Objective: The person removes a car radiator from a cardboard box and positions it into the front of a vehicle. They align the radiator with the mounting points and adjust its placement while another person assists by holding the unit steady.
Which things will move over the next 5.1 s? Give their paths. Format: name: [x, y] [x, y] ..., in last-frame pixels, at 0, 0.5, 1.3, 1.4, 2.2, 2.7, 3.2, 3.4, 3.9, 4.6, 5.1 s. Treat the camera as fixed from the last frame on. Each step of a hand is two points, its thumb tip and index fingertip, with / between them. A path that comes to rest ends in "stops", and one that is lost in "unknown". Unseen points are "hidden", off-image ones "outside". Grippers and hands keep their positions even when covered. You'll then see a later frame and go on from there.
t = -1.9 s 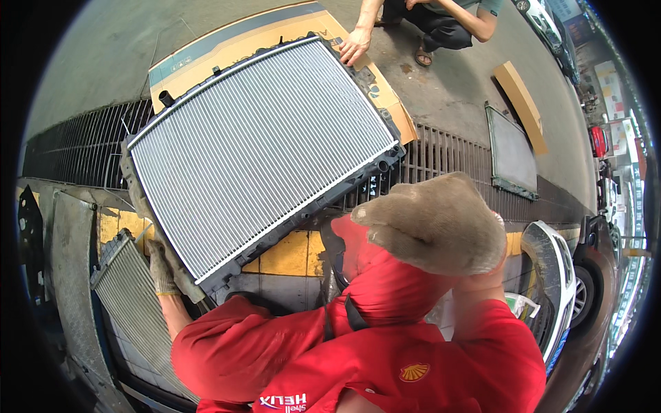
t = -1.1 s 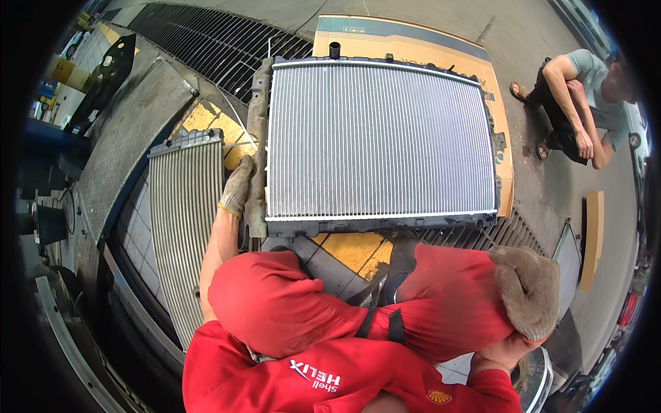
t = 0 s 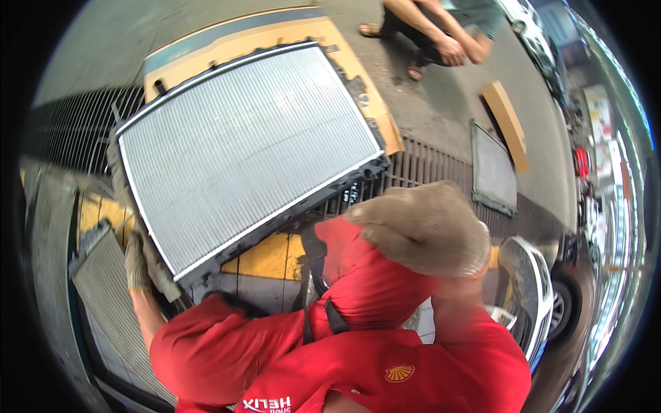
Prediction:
long rusty metal bracket: [132, 215] [137, 216] [141, 215] [140, 215] [141, 215] [146, 219] [147, 206] [144, 201] [143, 189] [148, 184] [153, 192]
left hand: [130, 226]/[143, 223] [135, 230]/[141, 230] [127, 226]/[143, 232] [127, 226]/[145, 232] [130, 225]/[147, 229] [140, 224]/[155, 221] [148, 228]/[159, 220] [154, 232]/[155, 222] [173, 236]/[155, 226] [157, 237]/[149, 224] [146, 237]/[158, 225]
right hand: [373, 233]/[363, 215] [378, 224]/[368, 212] [393, 220]/[378, 204] [393, 218]/[378, 204] [393, 215]/[381, 199] [361, 173]/[351, 155] [108, 98]/[117, 87] [96, 118]/[100, 111] [113, 126]/[118, 126] [125, 105]/[129, 97] [128, 107]/[132, 102]

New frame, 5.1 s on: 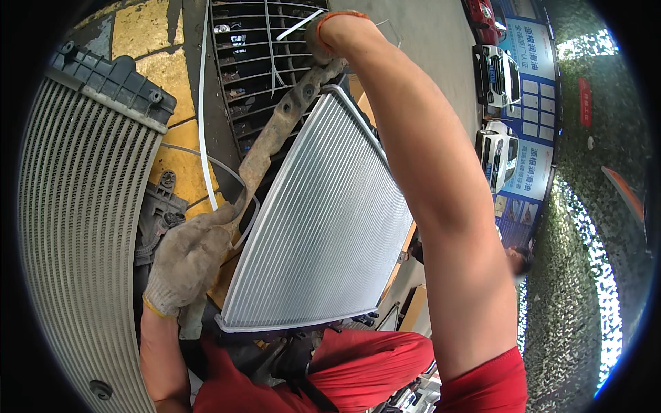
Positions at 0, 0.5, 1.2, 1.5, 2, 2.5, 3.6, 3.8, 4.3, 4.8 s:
long rusty metal bracket: [253, 170] [249, 178] [262, 190] [262, 194] [262, 194] [264, 192] [268, 196] [269, 193] [262, 199] [254, 192]
left hand: [221, 234]/[223, 217] [216, 236]/[224, 218] [238, 256]/[240, 220] [236, 254]/[242, 220] [235, 244]/[241, 220] [237, 244]/[240, 219] [215, 226]/[242, 206] [210, 227]/[238, 207] [199, 221]/[237, 215] [234, 229]/[236, 218]
right hand: [332, 52]/[334, 52] [328, 43]/[324, 46] [326, 60]/[317, 58] [323, 59]/[315, 57] [333, 62]/[330, 61] [336, 60]/[334, 58] [332, 39]/[344, 36] [336, 33]/[350, 30] [347, 21]/[358, 27] [349, 26]/[356, 31]

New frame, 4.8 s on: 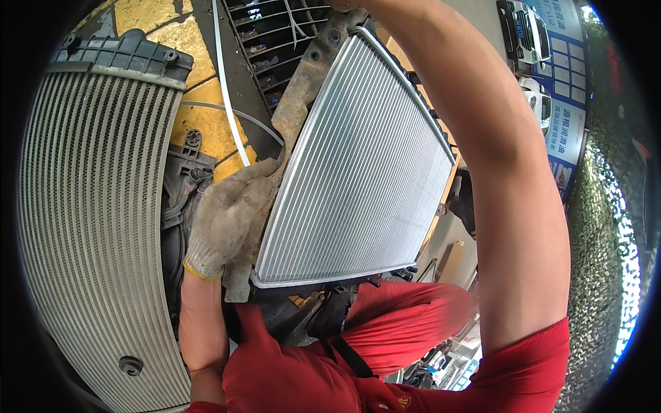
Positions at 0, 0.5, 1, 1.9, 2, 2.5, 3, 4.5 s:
long rusty metal bracket: [285, 145] [286, 142] [292, 150] [294, 144] [296, 144] [298, 144] [292, 146] [273, 179]
left hand: [265, 176]/[268, 169] [271, 177]/[269, 167] [270, 191]/[269, 167] [283, 199]/[275, 170] [283, 199]/[280, 170] [284, 197]/[271, 168] [277, 187]/[275, 171] [229, 197]/[243, 171]
right hand: outside [346, 2]/[348, 3] [359, 12]/[354, 10] [358, 9]/[349, 5] [356, 8]/[348, 5] [356, 8]/[348, 4] [346, 1]/outside [200, 7]/[210, 51]

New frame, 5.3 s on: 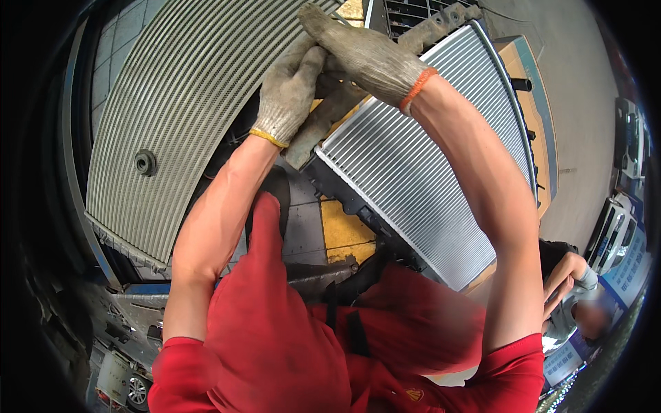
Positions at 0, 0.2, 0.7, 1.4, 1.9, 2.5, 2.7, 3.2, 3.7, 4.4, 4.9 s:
long rusty metal bracket: [367, 72] [367, 72] [353, 96] [370, 78] [367, 78] [358, 90] [361, 92] [353, 87] [356, 86] [369, 86] [370, 83]
left hand: [320, 53]/[321, 39] [316, 51]/[321, 39] [278, 80]/[289, 86] [312, 138]/[325, 125] [310, 139]/[317, 124] [311, 146]/[318, 132] [311, 150]/[321, 137] [302, 149]/[308, 133] [308, 149]/[315, 134] [322, 149]/[321, 123] [325, 149]/[323, 120]
right hand: [308, 7]/[307, 40] [300, 24]/[321, 32] [306, 74]/[332, 75] [326, 50]/[362, 63] [324, 51]/[359, 58] [318, 55]/[356, 63] [313, 67]/[350, 73] [311, 67]/[337, 67] [316, 69]/[324, 62] [318, 73]/[343, 72] [321, 75]/[347, 75]

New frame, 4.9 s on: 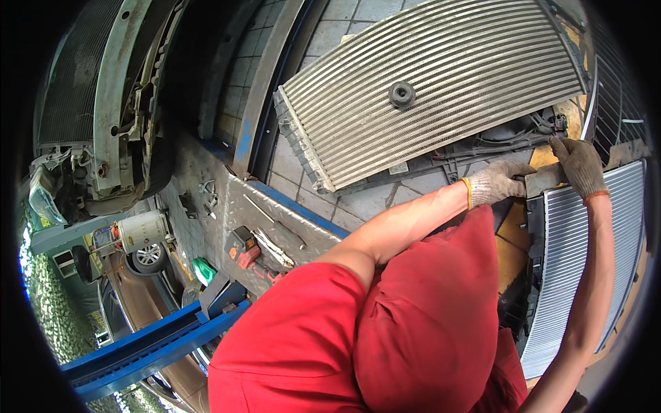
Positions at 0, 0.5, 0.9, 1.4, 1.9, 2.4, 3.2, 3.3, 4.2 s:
long rusty metal bracket: [578, 167] [579, 168] [579, 170] [579, 169] [579, 169] [579, 168] [569, 161] [568, 159] [585, 151]
left hand: [533, 195]/[533, 172] [537, 189]/[537, 174] [535, 190]/[538, 175] [536, 194]/[533, 175] [538, 194]/[535, 174] [539, 191]/[534, 176] [523, 179]/[517, 170] [515, 176]/[500, 181] [501, 161]/[487, 162]
right hand: [554, 138]/[563, 150] [555, 137]/[564, 150] [555, 138]/[563, 147] [555, 138]/[564, 149] [555, 138]/[564, 149] [555, 138]/[564, 151] [547, 142]/[540, 137] [543, 137]/[539, 132] [537, 123]/[543, 123]

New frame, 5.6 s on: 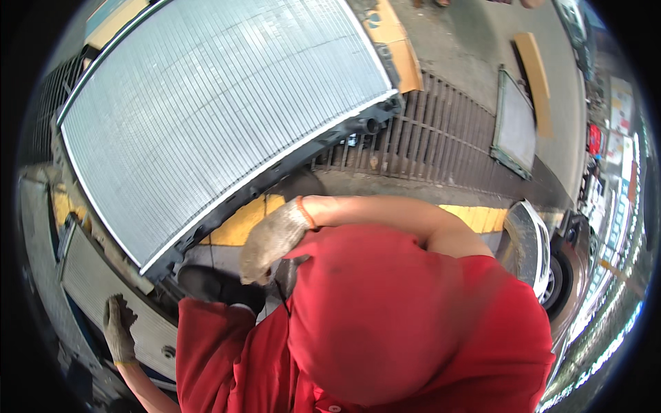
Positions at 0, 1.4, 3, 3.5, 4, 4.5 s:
left hand: [109, 300]/[117, 295] [174, 339]/[182, 334] [150, 313]/[155, 304] [163, 292]/[156, 267] [172, 306]/[170, 288] [185, 321]/[189, 315]
right hand: [266, 280]/[262, 283] [279, 197]/[298, 180] [246, 215]/[246, 204] [234, 186]/[235, 172] [229, 183]/[234, 170] [247, 190]/[248, 176]

